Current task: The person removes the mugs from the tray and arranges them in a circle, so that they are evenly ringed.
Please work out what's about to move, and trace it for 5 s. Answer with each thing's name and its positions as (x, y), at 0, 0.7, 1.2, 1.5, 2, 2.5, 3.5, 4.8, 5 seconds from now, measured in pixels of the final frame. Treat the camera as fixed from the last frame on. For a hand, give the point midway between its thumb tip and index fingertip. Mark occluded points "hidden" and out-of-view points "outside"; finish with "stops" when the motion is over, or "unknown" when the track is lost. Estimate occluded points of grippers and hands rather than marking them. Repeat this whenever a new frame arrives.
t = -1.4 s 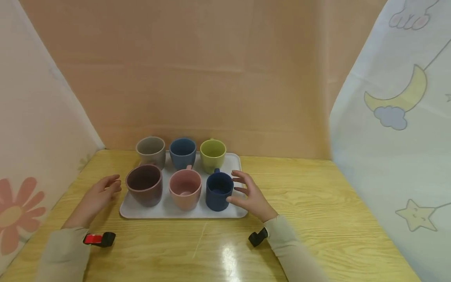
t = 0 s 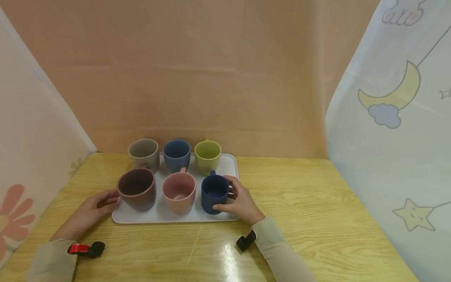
navy blue mug: (214, 193) (231, 183) (258, 175) (275, 170) (289, 165) (294, 165) stops
right hand: (219, 194) (238, 182) (266, 175) (284, 168) (299, 163) (304, 162) (313, 155) (218, 158) (214, 157)

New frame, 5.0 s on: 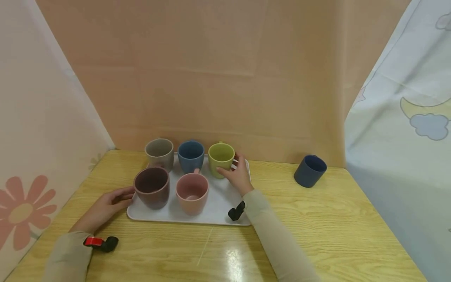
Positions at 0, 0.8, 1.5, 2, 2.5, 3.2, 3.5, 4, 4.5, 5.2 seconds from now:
lime green mug: (221, 160) (221, 160) (231, 167) (251, 170) (274, 170) (289, 172) (292, 172) stops
right hand: (228, 160) (226, 159) (236, 165) (256, 169) (281, 169) (296, 171) (299, 172) (306, 170) (288, 163) (217, 184)

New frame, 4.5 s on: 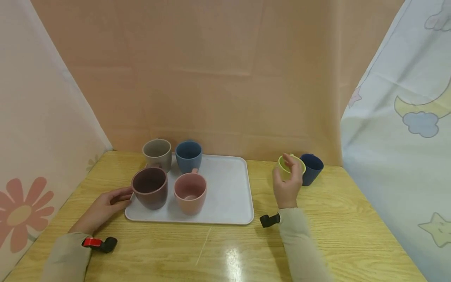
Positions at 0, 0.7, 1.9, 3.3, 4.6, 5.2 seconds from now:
pink mug: (190, 193) (190, 193) (193, 194) (280, 179) (334, 186) (331, 185)
right hand: (285, 162) (215, 183) (197, 195) (289, 182) (346, 188) (341, 187)

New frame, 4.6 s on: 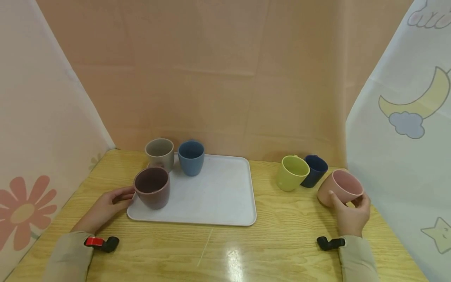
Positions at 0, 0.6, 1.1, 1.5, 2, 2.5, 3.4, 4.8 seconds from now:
right hand: (351, 191) (346, 189) (348, 189) (368, 182) (328, 176) (266, 179) (180, 191) (156, 187)

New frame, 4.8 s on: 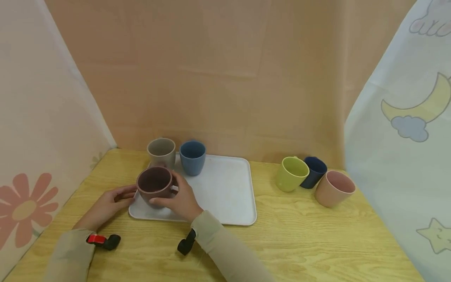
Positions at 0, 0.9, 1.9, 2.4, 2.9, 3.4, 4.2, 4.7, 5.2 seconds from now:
plum brown mug: (156, 186) (184, 191) (252, 190) (273, 193) (279, 195) stops
right hand: (158, 186) (187, 192) (260, 192) (281, 194) (290, 196) (290, 197) (303, 187) (257, 178) (212, 169)

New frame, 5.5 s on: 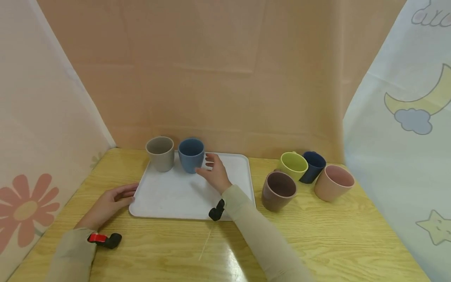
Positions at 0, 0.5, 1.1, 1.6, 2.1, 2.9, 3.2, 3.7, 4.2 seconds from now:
steel blue mug: (192, 155) (192, 155) (192, 156) (194, 163) (194, 167) (201, 177) (203, 181) (219, 185) (253, 185)
right hand: (202, 161) (196, 152) (196, 153) (197, 161) (198, 164) (205, 175) (208, 177) (226, 183) (265, 184)

